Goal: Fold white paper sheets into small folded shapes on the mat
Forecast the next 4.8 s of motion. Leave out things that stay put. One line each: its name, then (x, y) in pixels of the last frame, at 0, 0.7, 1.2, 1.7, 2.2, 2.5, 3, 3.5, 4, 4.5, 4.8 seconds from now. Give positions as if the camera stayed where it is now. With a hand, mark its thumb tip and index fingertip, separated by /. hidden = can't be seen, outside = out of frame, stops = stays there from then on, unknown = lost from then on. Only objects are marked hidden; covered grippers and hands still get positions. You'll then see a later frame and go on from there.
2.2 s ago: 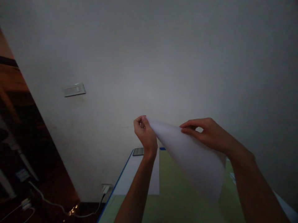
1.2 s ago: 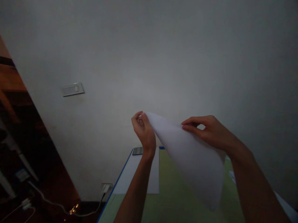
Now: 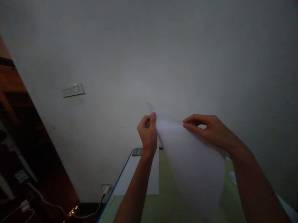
folded white paper sheet: (191, 160) (191, 161) (199, 167) (195, 163) (190, 159) (189, 158) (189, 156) (194, 160) (195, 160) stops
left hand: (155, 113)/(157, 120) (157, 114)/(159, 118) (166, 115)/(167, 118) (163, 113)/(165, 117) (159, 112)/(162, 117) (158, 111)/(160, 116) (162, 114)/(164, 121) (163, 116)/(163, 120) (159, 114)/(159, 117) (156, 113)/(154, 115) (153, 113)/(153, 116)
right hand: (185, 125)/(183, 126) (186, 126)/(185, 130) (181, 124)/(177, 118) (182, 122)/(176, 116) (182, 124)/(177, 118) (183, 124)/(176, 119) (185, 121)/(179, 116) (186, 122)/(180, 118) (184, 125)/(177, 121) (184, 128)/(176, 125) (184, 129)/(176, 126)

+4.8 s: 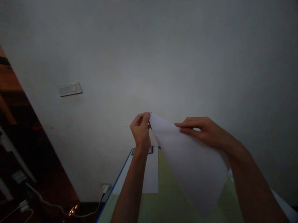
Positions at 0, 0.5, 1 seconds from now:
folded white paper sheet: (192, 161) (191, 157) (191, 153)
left hand: (150, 113)/(150, 116) (152, 112)/(153, 119) (157, 115)/(157, 120)
right hand: (180, 129)/(172, 126) (182, 125)/(175, 122) (184, 122)/(178, 118)

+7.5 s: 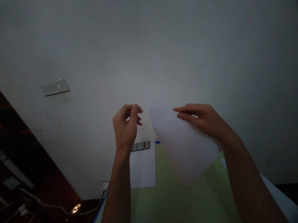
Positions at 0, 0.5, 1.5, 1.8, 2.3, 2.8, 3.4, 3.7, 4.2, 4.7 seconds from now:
folded white paper sheet: (183, 142) (180, 141) (180, 136) (180, 139) (181, 137) (180, 126) (179, 128) (182, 125) (186, 125) (188, 116)
left hand: (142, 106)/(142, 110) (156, 114)/(154, 118) (161, 119)/(158, 121) (160, 118)/(157, 123) (163, 122)/(158, 126) (164, 123)/(160, 127) (161, 119)/(160, 125) (163, 124)/(161, 124) (163, 123)/(157, 128) (159, 126)/(157, 128)
right hand: (178, 115)/(172, 111) (179, 112)/(174, 107) (183, 109)/(180, 103) (182, 109)/(179, 104) (186, 108)/(184, 101) (189, 104)/(189, 97) (190, 103)/(191, 97) (194, 102)/(195, 96) (197, 102)/(198, 95) (202, 101)/(206, 94)

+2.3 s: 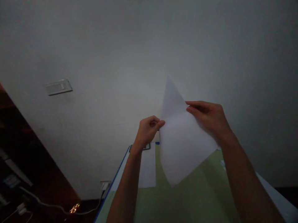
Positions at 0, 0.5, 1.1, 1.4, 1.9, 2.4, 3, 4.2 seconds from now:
folded white paper sheet: (183, 136) (182, 126) (181, 128) (184, 126) (188, 125) (189, 117) (185, 117) (169, 158)
left hand: (166, 122)/(161, 126) (167, 123)/(163, 127) (164, 119)/(163, 125) (166, 124)/(163, 124) (165, 124)/(160, 128) (161, 126)/(160, 128) (155, 120)/(153, 123) (168, 135)/(165, 138)
right hand: (188, 109)/(186, 103) (191, 105)/(191, 99) (192, 105)/(192, 99) (195, 104)/(196, 98) (198, 104)/(199, 98) (203, 103)/(207, 97) (200, 106)/(205, 97) (170, 139)/(168, 138)

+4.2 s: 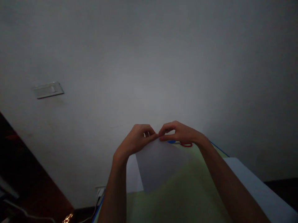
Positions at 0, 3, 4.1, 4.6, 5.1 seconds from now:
folded white paper sheet: (160, 160) (161, 132) (166, 139) (167, 156) (189, 184)
left hand: (158, 136)/(155, 139) (145, 118)/(145, 120) (158, 120)/(156, 126) (160, 134)/(156, 126) (164, 211)/(170, 207)
right hand: (160, 140)/(159, 139) (178, 109)/(152, 118) (166, 114)/(161, 113) (172, 127)/(173, 115) (187, 155)/(185, 142)

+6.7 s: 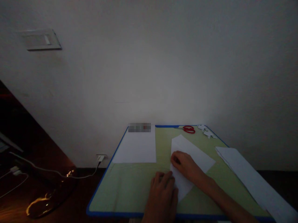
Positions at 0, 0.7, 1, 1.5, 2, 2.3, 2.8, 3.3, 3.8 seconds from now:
folded white paper sheet: (188, 161) (188, 161) (186, 166) stops
left hand: (172, 190)/(177, 182) (173, 188)/(177, 181) (174, 188)/(178, 180) (173, 186)/(177, 178) (173, 186)/(177, 178) (173, 185)/(176, 176) (173, 149)/(173, 148) (172, 148)/(173, 148) (171, 149)/(172, 150)
right hand: (173, 160)/(172, 163) (172, 158)/(173, 161) (173, 151)/(173, 152) (173, 142)/(173, 143) (173, 136)/(173, 137) (174, 140)/(172, 140) (174, 143)/(171, 140) stops

